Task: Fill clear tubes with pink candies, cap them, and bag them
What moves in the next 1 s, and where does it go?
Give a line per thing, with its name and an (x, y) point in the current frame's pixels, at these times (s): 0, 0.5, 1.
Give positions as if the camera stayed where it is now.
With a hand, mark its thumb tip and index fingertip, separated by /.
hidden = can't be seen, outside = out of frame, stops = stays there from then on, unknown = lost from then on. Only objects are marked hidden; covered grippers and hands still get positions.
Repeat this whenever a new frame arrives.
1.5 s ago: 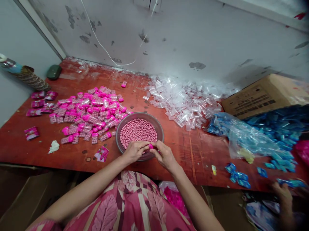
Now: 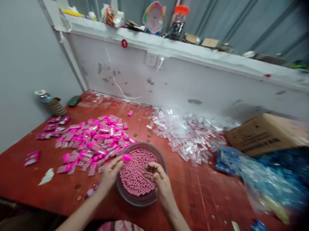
clear candy tube with pink cap: (123, 160) (126, 142) hidden
pile of pink-capped candy tubes: (94, 142) (94, 142) (99, 137)
left hand: (120, 162)/(123, 157) (126, 144)/(129, 141) (124, 135)/(124, 130)

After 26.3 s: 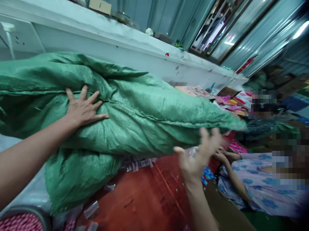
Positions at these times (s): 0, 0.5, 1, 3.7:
large green woven sack: (121, 122) (119, 109) (107, 106) (108, 99)
right hand: (171, 143)/(201, 120) (143, 76)/(150, 68) (134, 83)/(139, 79) (156, 82)/(159, 75)

